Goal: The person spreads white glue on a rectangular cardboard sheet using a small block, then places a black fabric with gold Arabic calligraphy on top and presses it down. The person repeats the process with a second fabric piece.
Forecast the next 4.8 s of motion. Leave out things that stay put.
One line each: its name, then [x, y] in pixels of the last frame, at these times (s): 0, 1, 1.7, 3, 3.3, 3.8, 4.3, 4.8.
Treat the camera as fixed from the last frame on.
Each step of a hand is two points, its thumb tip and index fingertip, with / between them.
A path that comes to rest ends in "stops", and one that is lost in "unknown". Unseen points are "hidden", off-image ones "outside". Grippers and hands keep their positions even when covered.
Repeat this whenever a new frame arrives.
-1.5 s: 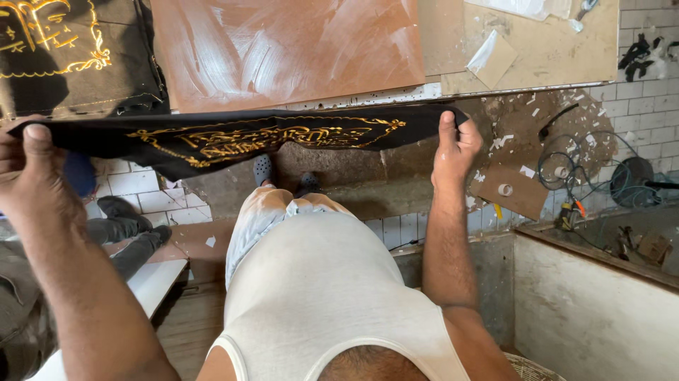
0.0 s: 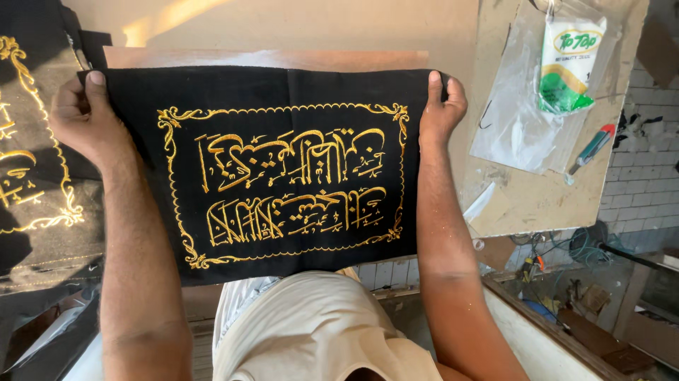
black fabric with gold Arabic calligraphy: [289, 180] [291, 161] [289, 160] [292, 161] stops
left hand: [92, 68]/[95, 68] [98, 29]/[99, 44] [122, 168]/[116, 163] [134, 212]/[135, 231] [135, 215]/[135, 230] [159, 261]/[154, 270] [154, 267]/[150, 274] [157, 265]/[146, 258]
right hand: [435, 70]/[435, 77] [429, 44]/[429, 50] [425, 147]/[429, 138] [424, 191]/[425, 201] [423, 192]/[425, 202] [417, 221]/[420, 225] [420, 224]/[420, 227] [418, 223]/[422, 220]

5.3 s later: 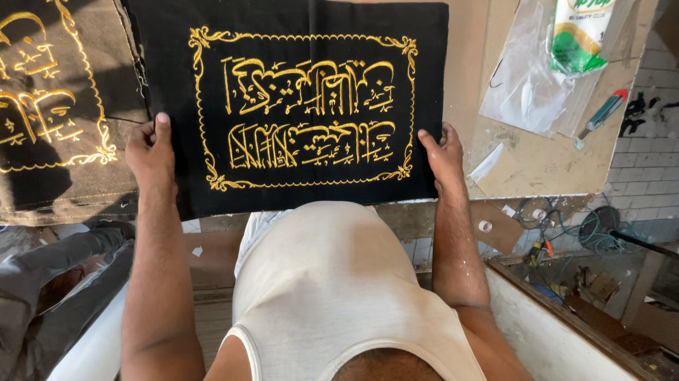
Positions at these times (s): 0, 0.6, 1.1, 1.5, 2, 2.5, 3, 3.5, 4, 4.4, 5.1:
left hand: [163, 111]/[163, 123] outside outside outside outside outside outside [291, 80]/[265, 56] [386, 189]/[365, 140] [388, 205]/[366, 139] [342, 207]/[319, 163]
right hand: [423, 131]/[437, 120] outside/[446, 11] [450, 1]/[448, 20] [449, 9]/[449, 28] [270, 112]/[291, 53] [307, 112]/[344, 58] [387, 146]/[430, 119] [393, 154]/[438, 132] [378, 71]/[412, 33] [386, 180]/[417, 138] [383, 199]/[416, 148]

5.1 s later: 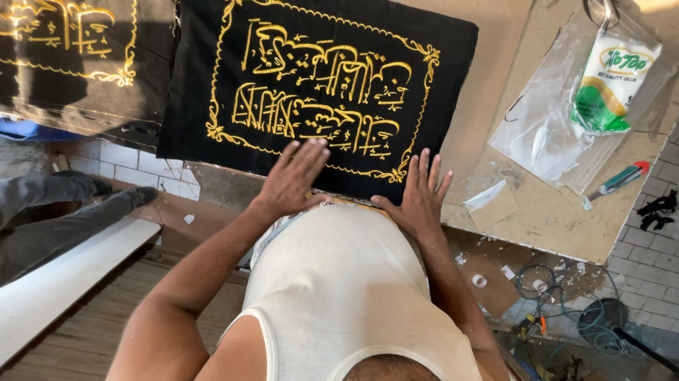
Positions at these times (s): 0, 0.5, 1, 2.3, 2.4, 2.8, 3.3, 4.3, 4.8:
black fabric with gold Arabic calligraphy: [320, 99] [322, 96] [319, 100] [324, 99] [321, 96] [317, 90] [318, 96] [312, 89] [312, 89]
left hand: [329, 192]/[319, 143] [177, 26]/[182, 58] [190, 40]/[187, 63] [189, 27]/[191, 47] outside/[192, 18] outside outside outside outside
right hand: [372, 198]/[419, 157] [363, 108]/[407, 90] [366, 110]/[410, 92] [194, 83]/[211, 38] [196, 82]/[211, 38] [193, 81]/[211, 38] [208, 58]/[237, 12] [261, 10]/outside outside

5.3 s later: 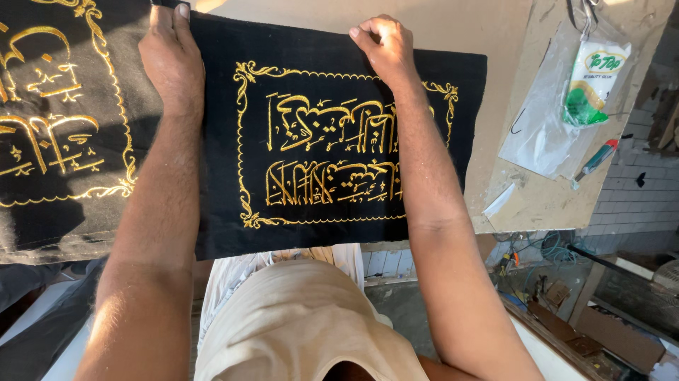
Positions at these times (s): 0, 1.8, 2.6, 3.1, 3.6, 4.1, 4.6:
black fabric with gold Arabic calligraphy: [348, 156] [339, 170] [336, 164] [340, 163] [338, 163] [340, 161] [336, 167]
left hand: outside/[185, 11] [178, 84]/[163, 88] [225, 241]/[217, 252] [227, 243]/[224, 253] [222, 245]/[222, 253] stops
right hand: [343, 23]/[352, 27] [210, 179]/[204, 119] unknown

